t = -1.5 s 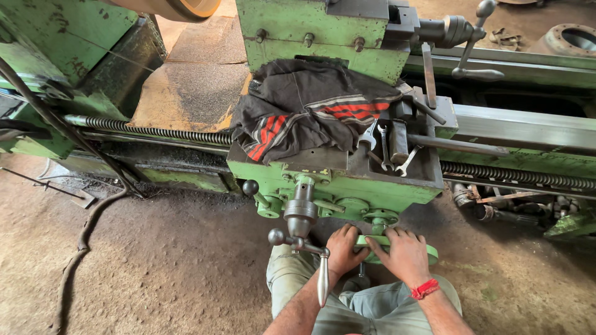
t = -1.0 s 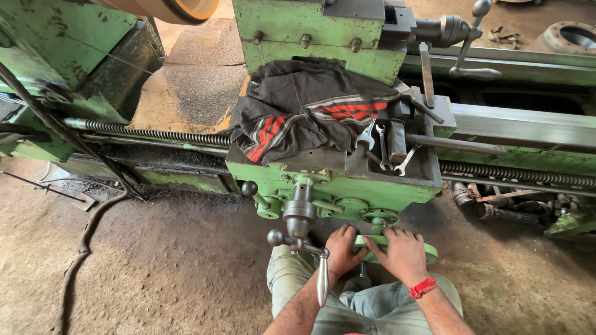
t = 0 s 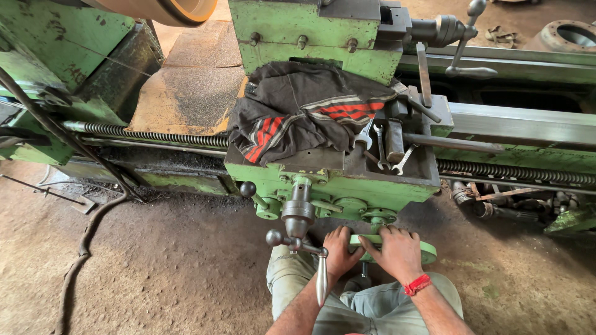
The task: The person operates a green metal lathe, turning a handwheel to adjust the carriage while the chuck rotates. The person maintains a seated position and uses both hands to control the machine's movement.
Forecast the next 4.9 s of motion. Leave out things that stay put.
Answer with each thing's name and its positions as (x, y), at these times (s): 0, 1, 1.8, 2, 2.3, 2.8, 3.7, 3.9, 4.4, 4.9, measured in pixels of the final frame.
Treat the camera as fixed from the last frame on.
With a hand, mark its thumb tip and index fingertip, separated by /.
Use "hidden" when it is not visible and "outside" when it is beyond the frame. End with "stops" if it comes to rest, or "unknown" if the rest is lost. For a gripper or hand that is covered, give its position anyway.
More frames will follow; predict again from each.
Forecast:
left hand: (366, 243)/(352, 235) (362, 248)/(346, 235) (358, 248)/(342, 236) (358, 248)/(342, 236) (361, 250)/(351, 234) (367, 252)/(360, 237) (364, 252)/(358, 237) (362, 252)/(357, 237) (360, 252)/(355, 237) (356, 251)/(352, 236)
right hand: (361, 241)/(381, 235) (355, 244)/(375, 237) (382, 243)/(396, 242) (380, 243)/(395, 242) (379, 243)/(396, 245) (378, 245)/(397, 246) (376, 247)/(398, 249) (375, 246)/(398, 250) (374, 246)/(396, 249) (371, 246)/(392, 248)

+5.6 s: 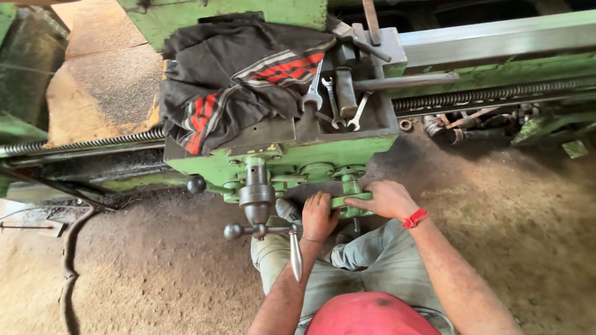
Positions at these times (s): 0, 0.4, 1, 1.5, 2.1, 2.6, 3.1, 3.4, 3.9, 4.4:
right hand: (347, 204)/(365, 196) (348, 203)/(368, 193) (347, 203)/(365, 188) (346, 203)/(365, 188) (344, 204)/(365, 189) (342, 205)/(364, 193) (339, 206)/(363, 197) (338, 208)/(360, 197) (335, 210)/(359, 201) (332, 210)/(358, 202)

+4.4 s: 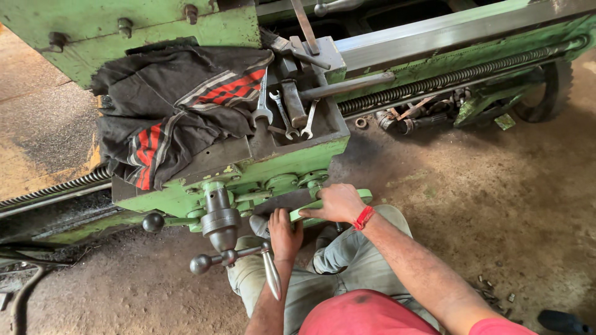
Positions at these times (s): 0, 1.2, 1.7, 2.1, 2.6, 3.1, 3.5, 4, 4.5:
left hand: (299, 219)/(289, 210) (307, 215)/(297, 207) (309, 209)/(298, 200) stops
right hand: (301, 216)/(325, 203) (326, 204)/(329, 188) (322, 203)/(334, 188) (322, 202)/(330, 185) (322, 197)/(337, 180) (324, 199)/(337, 179) (323, 199)/(336, 180) stops

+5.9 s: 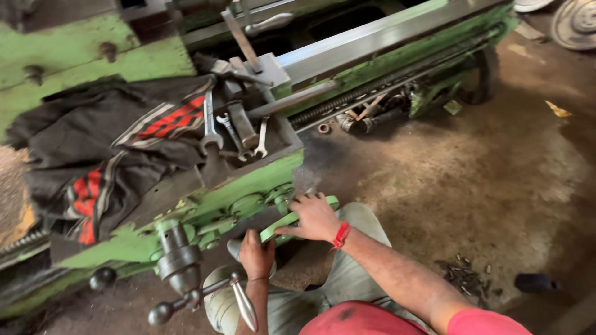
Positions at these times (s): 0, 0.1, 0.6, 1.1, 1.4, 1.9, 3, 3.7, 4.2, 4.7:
left hand: (272, 236)/(259, 236) (271, 236)/(259, 237) (271, 236)/(260, 233) (272, 231)/(261, 230) (273, 230)/(261, 229) (273, 233)/(260, 232) (269, 235)/(258, 233) (274, 232)/(266, 225) (274, 236)/(261, 231) (274, 238)/(261, 237)
right hand: (278, 233)/(292, 208) (277, 234)/(291, 208) (278, 230)/(290, 206) (278, 228)/(291, 205) (278, 229)/(291, 205) (275, 231)/(289, 207) (272, 235)/(285, 210) (270, 235)/(280, 208) (274, 235)/(281, 206) (291, 231)/(301, 206)

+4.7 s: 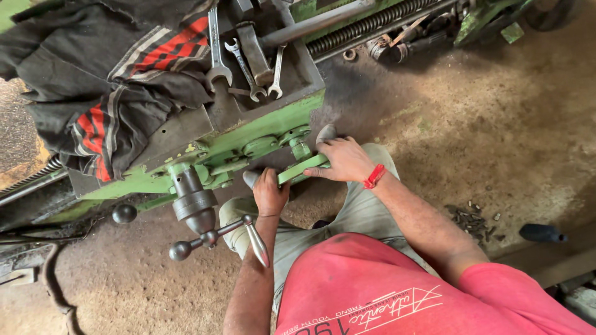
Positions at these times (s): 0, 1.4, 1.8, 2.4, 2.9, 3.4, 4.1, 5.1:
right hand: (308, 176)/(319, 149) (307, 168)/(316, 143) (304, 171)/(314, 146) (300, 171)/(312, 146) (298, 176)/(313, 152) (295, 177)/(312, 154) (295, 175)/(310, 154) (293, 172)/(309, 150)

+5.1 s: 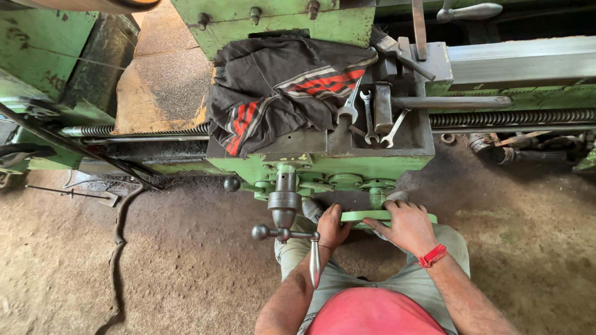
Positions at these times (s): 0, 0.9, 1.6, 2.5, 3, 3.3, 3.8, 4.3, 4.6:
right hand: (367, 222)/(389, 209) (362, 223)/(383, 211) (356, 227)/(381, 214) (354, 227)/(380, 215) (353, 229)/(378, 217) (351, 228)/(378, 216) (351, 227)/(375, 214) (350, 228)/(374, 217) (357, 228)/(377, 211)

